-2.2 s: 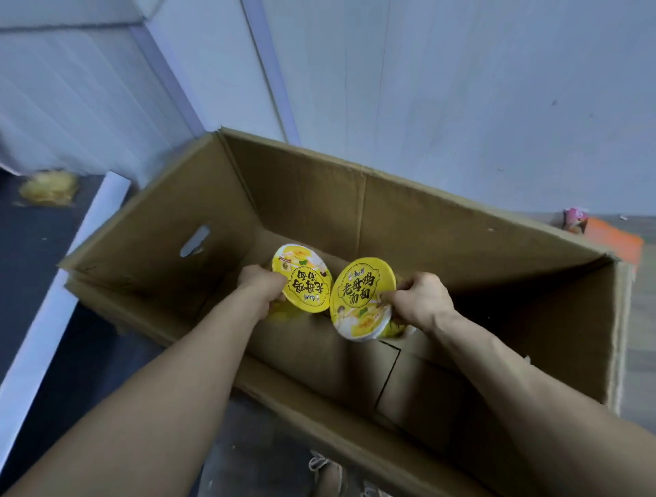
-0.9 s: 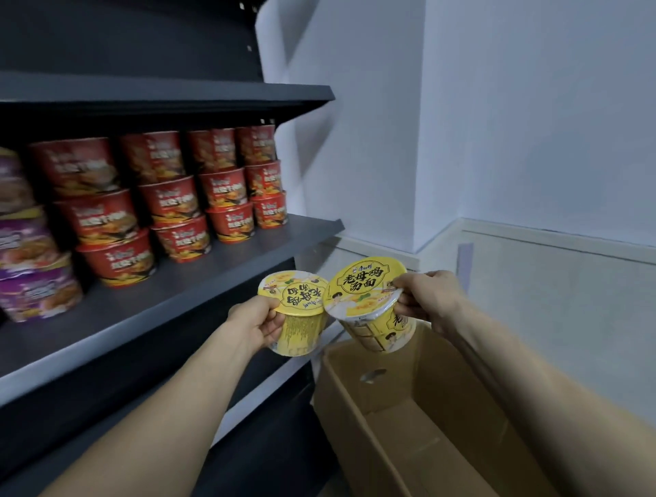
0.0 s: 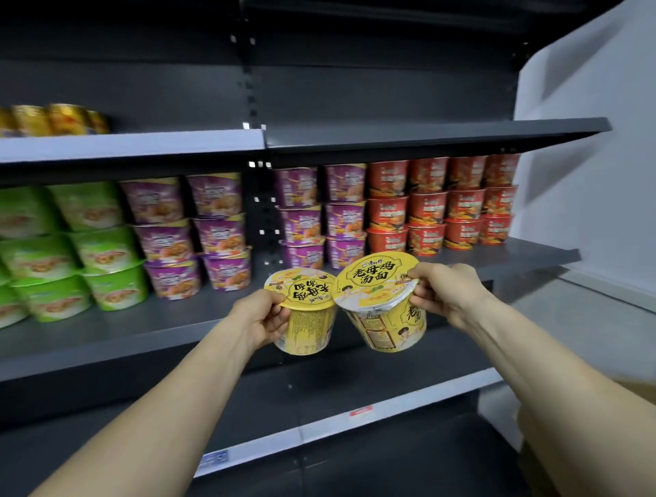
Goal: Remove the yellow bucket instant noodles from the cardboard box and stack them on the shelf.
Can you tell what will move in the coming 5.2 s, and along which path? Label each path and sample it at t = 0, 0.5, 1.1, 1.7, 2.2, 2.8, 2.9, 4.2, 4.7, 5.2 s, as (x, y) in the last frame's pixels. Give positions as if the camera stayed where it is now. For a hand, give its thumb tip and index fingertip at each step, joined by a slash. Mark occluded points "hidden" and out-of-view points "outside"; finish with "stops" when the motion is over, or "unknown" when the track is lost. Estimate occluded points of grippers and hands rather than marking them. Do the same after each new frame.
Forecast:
yellow instant noodle bucket: (303, 310) (63, 341) outside outside outside outside outside outside outside outside
yellow instant noodle bucket: (381, 302) (189, 310) (33, 303) outside outside outside stops
left hand: (284, 300)/(282, 302) (48, 332)/(33, 338) outside outside outside outside outside outside outside outside
right hand: (407, 273)/(412, 278) (206, 277)/(208, 281) (44, 268)/(49, 270) outside outside outside outside outside outside outside

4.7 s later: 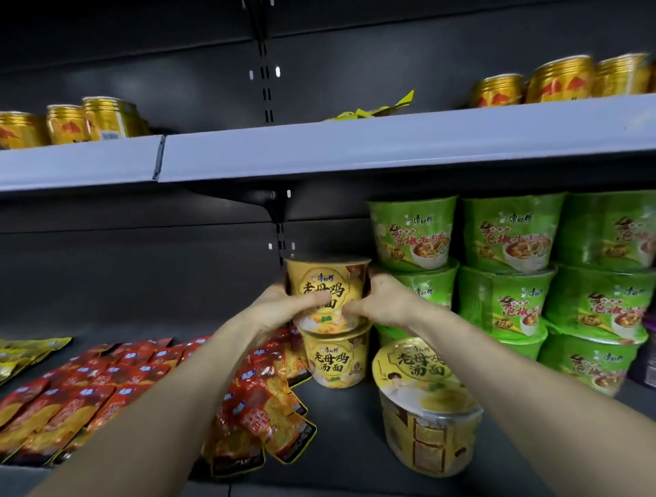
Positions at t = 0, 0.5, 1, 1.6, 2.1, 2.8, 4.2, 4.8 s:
yellow instant noodle bucket: (428, 410) (428, 410) (428, 410) (428, 410) (428, 404) (391, 332) (325, 233) (323, 234)
left hand: (338, 301)/(317, 290) (333, 309)/(325, 302) (333, 322)/(326, 311) (368, 375)/(358, 361) (409, 464)/(405, 396) (377, 359)/(377, 325) (335, 247)/(324, 234) (329, 268)/(331, 248)
right hand: (336, 312)/(352, 289) (335, 307)/(362, 293) (334, 305)/(360, 295) (392, 334)/(394, 317) (469, 447)/(466, 378) (421, 369)/(418, 296) (330, 266)/(352, 238) (321, 264)/(353, 248)

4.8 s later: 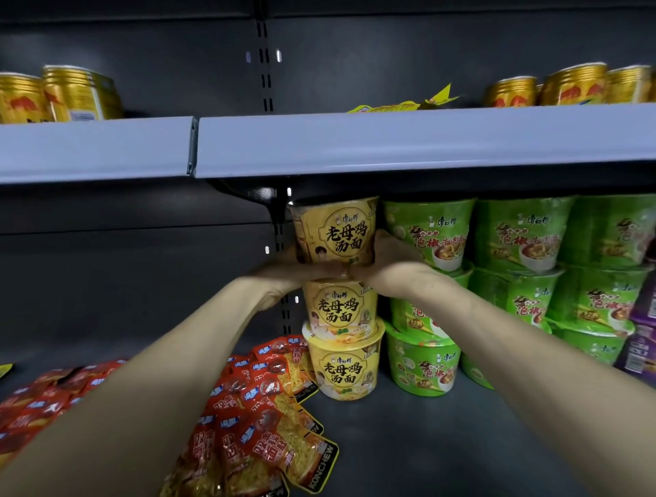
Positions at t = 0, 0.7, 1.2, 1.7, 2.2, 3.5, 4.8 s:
yellow instant noodle bucket: (340, 306) (340, 305) (338, 302) (339, 303) (337, 303) (326, 303) (326, 303)
left hand: (351, 274)/(345, 252) (349, 319)/(326, 308) (359, 360)/(314, 328) (365, 339)/(320, 313) (351, 340)/(333, 332) (435, 300)/(414, 300) (535, 356)/(512, 348)
right hand: (339, 269)/(369, 251) (359, 289)/(371, 268) (414, 370)/(416, 360) (377, 339)/(382, 326) (376, 342)/(379, 333) (480, 305)/(465, 304) (539, 370)/(522, 359)

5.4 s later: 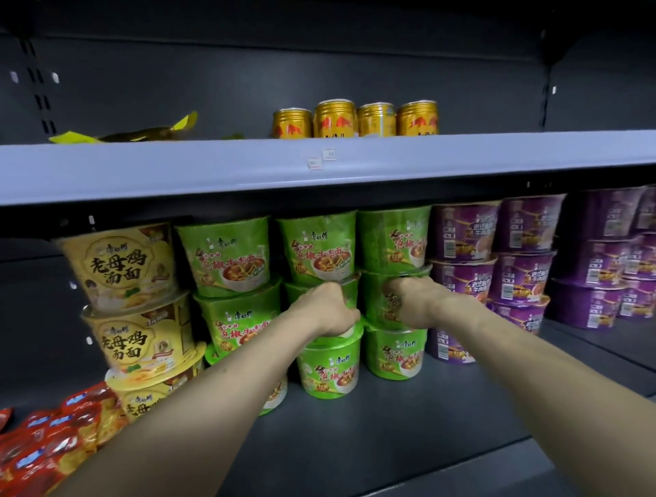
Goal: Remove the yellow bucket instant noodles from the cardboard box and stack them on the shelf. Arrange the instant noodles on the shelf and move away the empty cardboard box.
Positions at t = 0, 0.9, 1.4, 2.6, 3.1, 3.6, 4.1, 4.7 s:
left hand: (359, 308)/(342, 302) (508, 323)/(496, 314) (508, 299)/(495, 277) (580, 300)/(554, 288) outside outside outside outside
right hand: (399, 308)/(383, 289) (547, 306)/(522, 301) (544, 283)/(524, 270) (613, 284)/(591, 282) outside outside outside outside

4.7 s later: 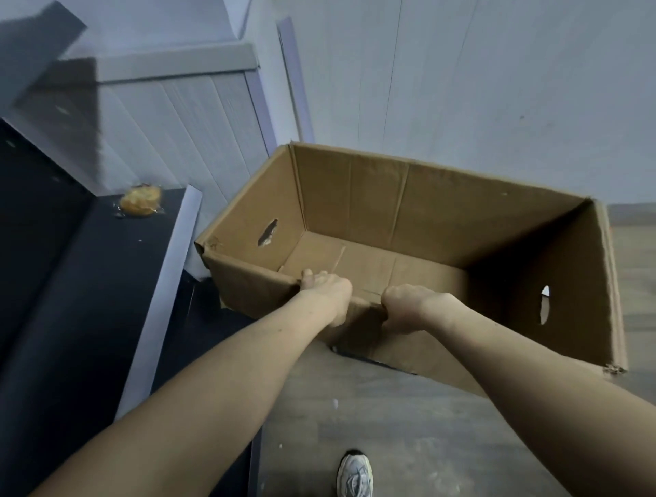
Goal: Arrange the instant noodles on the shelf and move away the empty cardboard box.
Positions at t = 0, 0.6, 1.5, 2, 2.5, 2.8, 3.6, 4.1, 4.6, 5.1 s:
large open cardboard box: (410, 272) (421, 284) outside hidden hidden hidden hidden hidden hidden hidden
left hand: (337, 311)/(340, 300) (347, 323)/(341, 317) outside unknown
right hand: (382, 325)/(385, 316) (393, 334)/(386, 324) outside unknown

